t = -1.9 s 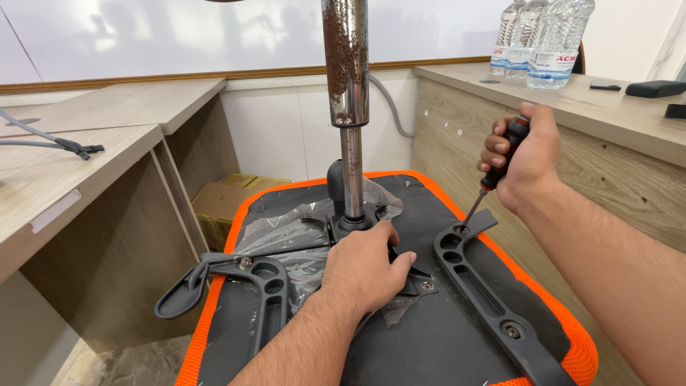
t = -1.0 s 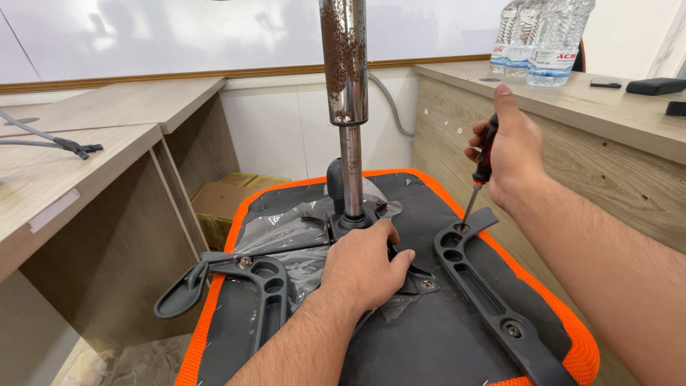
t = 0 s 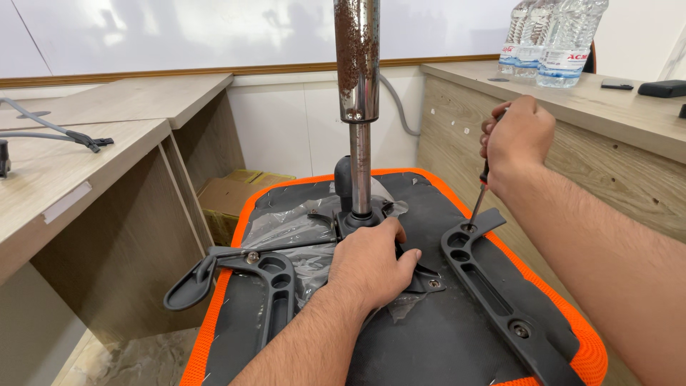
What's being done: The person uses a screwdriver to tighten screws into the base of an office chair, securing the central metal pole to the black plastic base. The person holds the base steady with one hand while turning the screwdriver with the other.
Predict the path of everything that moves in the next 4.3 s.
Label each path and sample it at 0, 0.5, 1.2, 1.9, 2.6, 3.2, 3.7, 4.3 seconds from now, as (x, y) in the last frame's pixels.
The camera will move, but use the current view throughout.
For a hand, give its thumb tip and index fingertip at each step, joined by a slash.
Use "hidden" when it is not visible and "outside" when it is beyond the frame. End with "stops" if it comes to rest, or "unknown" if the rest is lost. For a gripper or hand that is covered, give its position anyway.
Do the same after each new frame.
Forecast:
red and black screwdriver: (487, 169) (489, 169) (479, 158) (492, 167) (489, 167) (494, 163) (501, 164) (488, 166)
right hand: (517, 103)/(501, 112) (518, 85)/(496, 120) (499, 100)/(487, 119) (536, 96)/(497, 119) (527, 98)/(501, 122) (530, 114)/(500, 133) (490, 152)/(504, 153) (472, 180)/(496, 169)

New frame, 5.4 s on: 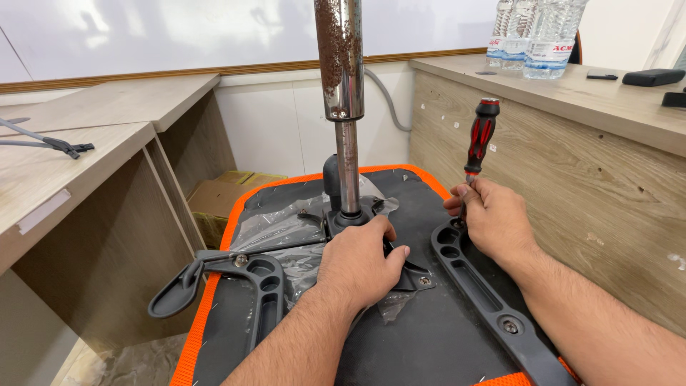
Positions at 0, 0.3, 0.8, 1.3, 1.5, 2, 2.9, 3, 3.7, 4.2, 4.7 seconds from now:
red and black screwdriver: (475, 161) (478, 162) (474, 161) (456, 164) (465, 162) (478, 164) (473, 161) (468, 163) (476, 160) (473, 160) (459, 161)
right hand: (462, 187)/(455, 196) (461, 187)/(468, 188) (464, 186)/(459, 195) (452, 195)/(461, 196) (460, 193)/(460, 192) (459, 193)/(463, 203) (456, 192)/(467, 191) (452, 193)/(462, 194) (460, 190)/(457, 194) (462, 192)/(463, 188) (454, 196)/(461, 194)

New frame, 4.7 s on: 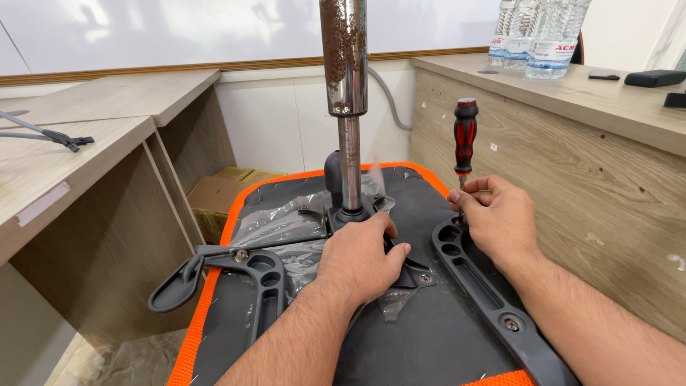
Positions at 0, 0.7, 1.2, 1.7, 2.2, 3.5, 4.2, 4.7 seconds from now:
red and black screwdriver: (463, 160) (479, 163) (481, 159) (469, 158) (481, 158) (389, 243) stops
left hand: (405, 250)/(387, 239) (405, 252)/(387, 240) (403, 248)/(386, 239) (403, 249)/(385, 238) (403, 249)/(386, 238) (395, 203)/(387, 235) stops
right hand: (458, 195)/(465, 193) (460, 190)/(469, 193) (460, 184)/(455, 193) (461, 188)/(463, 187) (468, 182)/(471, 183) (446, 201)/(451, 206) (458, 222)/(467, 220) (458, 222)/(470, 218)

